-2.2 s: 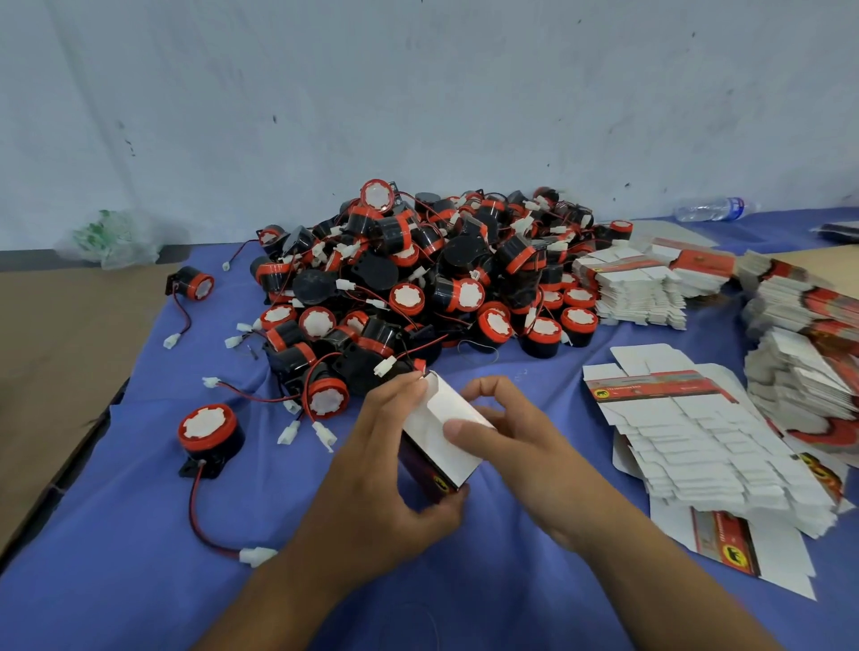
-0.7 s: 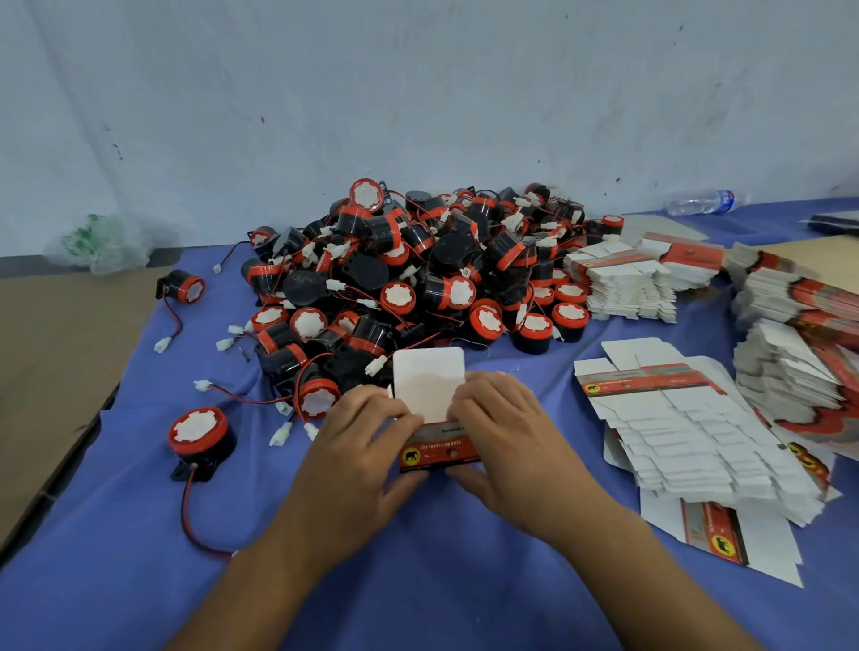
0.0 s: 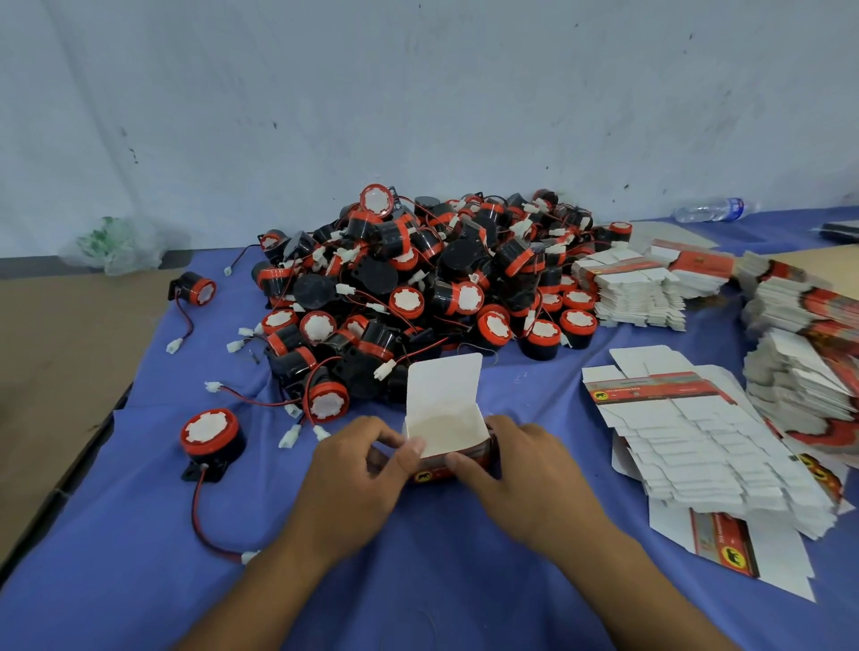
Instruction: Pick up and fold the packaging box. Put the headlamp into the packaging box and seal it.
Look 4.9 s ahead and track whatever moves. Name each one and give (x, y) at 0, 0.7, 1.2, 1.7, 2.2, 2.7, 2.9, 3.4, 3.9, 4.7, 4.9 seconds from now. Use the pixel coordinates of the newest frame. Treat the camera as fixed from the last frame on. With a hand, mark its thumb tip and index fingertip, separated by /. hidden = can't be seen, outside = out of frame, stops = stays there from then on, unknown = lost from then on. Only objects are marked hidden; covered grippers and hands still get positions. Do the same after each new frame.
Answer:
red and white packaging box: (444, 436) (428, 443) (428, 443) (428, 443) (428, 443) (428, 443) (428, 443) (428, 443) (429, 453) (441, 441) (437, 442)
black and red headlamp with wire: (326, 397) (326, 397) (367, 392) (545, 343) (431, 438) (425, 451) (429, 424) (413, 412) (452, 399) (452, 427) (450, 425)
left hand: (425, 437)/(406, 452) (336, 427)/(320, 369) (374, 396)/(340, 342) (396, 417)/(393, 393) (419, 444)/(407, 425) (399, 401)/(422, 391) (463, 467)/(439, 371) (408, 414)/(439, 394) (394, 409)/(428, 395) (450, 487)/(427, 441) (451, 486)/(436, 440)
right hand: (447, 451)/(484, 447) (497, 390)/(520, 437) (443, 427)/(458, 380) (537, 347)/(536, 329) (450, 461)/(417, 393) (424, 477)/(412, 394) (436, 439)/(420, 388) (407, 484)/(425, 359) (415, 452)/(451, 345) (413, 450)/(456, 410) (414, 441)/(469, 412)

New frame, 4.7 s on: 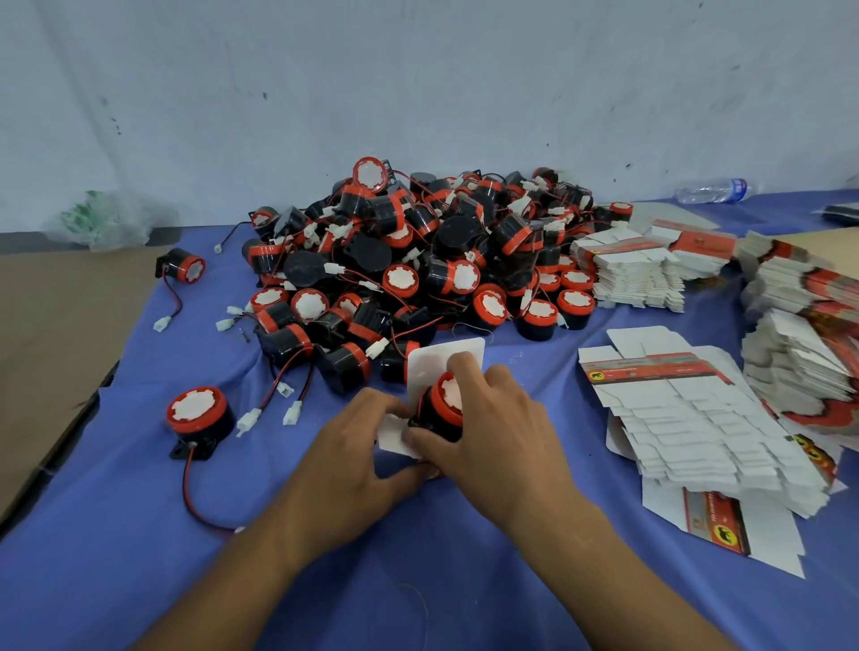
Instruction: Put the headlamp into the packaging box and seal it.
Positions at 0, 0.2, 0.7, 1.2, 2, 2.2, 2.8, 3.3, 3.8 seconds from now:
red and white packaging box: (432, 419) (428, 419) (430, 419) (441, 420) (433, 407) (427, 407) (426, 432) stops
black and red headlamp with wire: (444, 405) (443, 404) (440, 423) (446, 421) (431, 414) (430, 412) hidden hidden hidden
left hand: (442, 466)/(418, 420) (443, 465)/(428, 419) (441, 459)/(427, 430) (429, 458)/(433, 404) (419, 427)/(394, 366) (416, 430)/(419, 389) (392, 424)/(412, 396) (412, 432)/(415, 397) (405, 438)/(418, 408)
right hand: (404, 428)/(449, 389) (406, 419)/(462, 390) (458, 435)/(458, 446) (478, 410)/(480, 419) (454, 437)/(465, 359) (449, 430)/(446, 376) (447, 426)/(430, 391) (445, 428)/(432, 398) (443, 436)/(418, 410)

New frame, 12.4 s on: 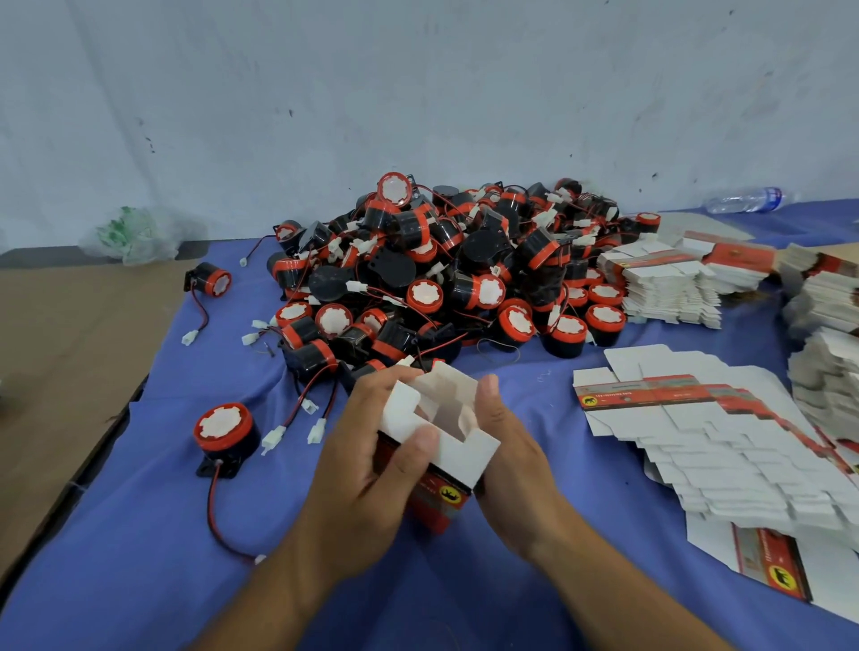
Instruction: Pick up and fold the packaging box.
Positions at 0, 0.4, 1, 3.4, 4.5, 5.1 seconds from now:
red and white packaging box: (434, 450) (415, 443) (432, 432) (424, 424) (398, 430) (419, 443)
left hand: (433, 423)/(431, 376) (393, 424)/(399, 379) (462, 460)/(429, 398) (460, 459)/(392, 360) (371, 404)/(374, 389) (399, 418)/(411, 394)

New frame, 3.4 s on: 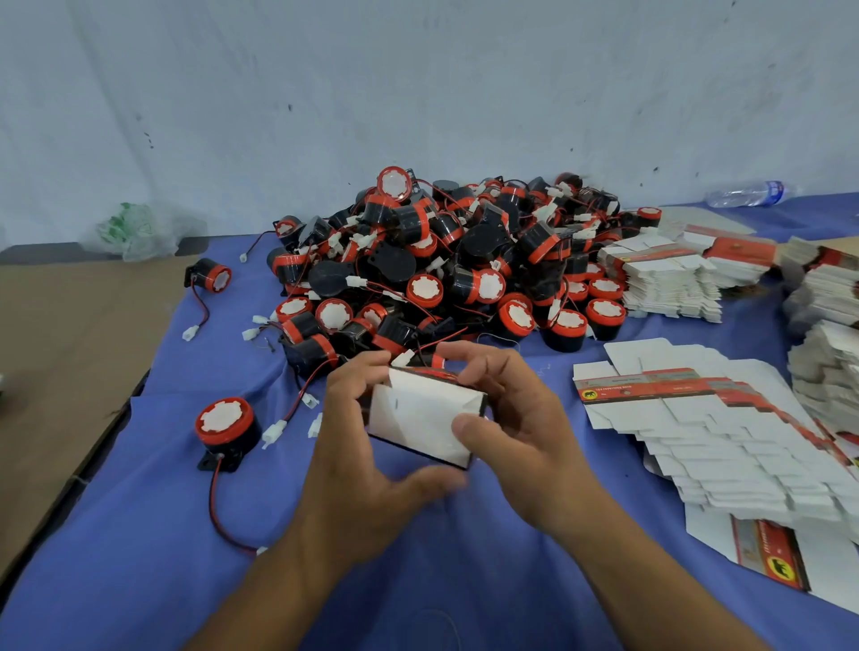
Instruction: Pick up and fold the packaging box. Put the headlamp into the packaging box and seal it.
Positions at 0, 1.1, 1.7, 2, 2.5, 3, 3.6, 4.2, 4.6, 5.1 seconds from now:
red and white packaging box: (424, 416) (398, 423) (419, 435) (427, 440) (437, 423) (436, 415) (356, 355) (333, 342) (401, 371) (490, 457)
black and red headlamp with wire: hidden hidden hidden hidden hidden hidden hidden hidden (565, 417) (575, 397)
left hand: (460, 450)/(392, 353) (371, 397)/(374, 382) (399, 410)/(411, 387) (411, 419)/(414, 392) (445, 466)/(420, 413) (439, 442)/(419, 404) (372, 398)/(325, 363) (344, 381)/(297, 354) (395, 425)/(363, 368) (476, 511)/(456, 439)
right hand: (446, 415)/(440, 360) (438, 412)/(442, 429) (441, 412)/(417, 382) (435, 412)/(417, 395) (452, 472)/(464, 418) (448, 456)/(474, 429) (487, 397)/(480, 391) (477, 406)/(457, 408) (667, 305)/(656, 286) (677, 295)/(658, 271)

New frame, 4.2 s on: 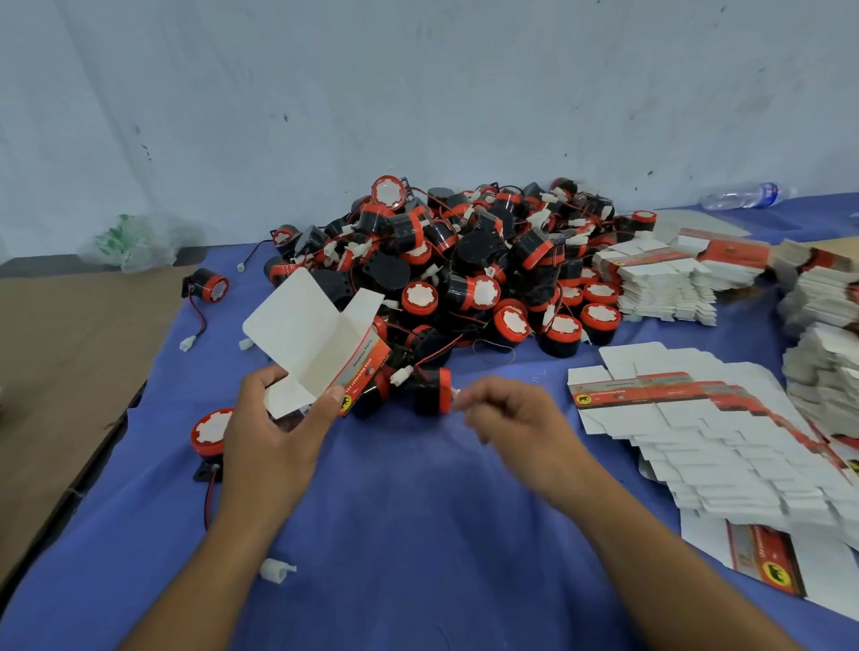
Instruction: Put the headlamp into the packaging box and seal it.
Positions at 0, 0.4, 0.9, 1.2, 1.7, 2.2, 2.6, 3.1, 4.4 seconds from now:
red and white packaging box: (326, 352) (392, 380) (483, 465) (482, 472) (466, 460) (475, 448) (475, 448) (469, 451) (444, 444)
black and red headlamp with wire: hidden (557, 424) (566, 403) (486, 474) (490, 575) (454, 541) (453, 493) (475, 446) (463, 433)
left hand: (337, 390)/(291, 364) (387, 434)/(355, 377) (469, 519)/(450, 447) (483, 526)/(454, 477) (474, 510)/(448, 447) (491, 591)/(501, 466) (467, 477)/(457, 472) (473, 496)/(451, 440) (473, 487)/(444, 437)
right hand: (471, 413)/(450, 415) (656, 311)/(643, 292) (664, 301)/(646, 278) (560, 347)/(556, 312) (470, 408)/(477, 418) (475, 405)/(468, 413) (477, 540)/(445, 430) (472, 482)/(484, 419) (423, 461)/(469, 431)

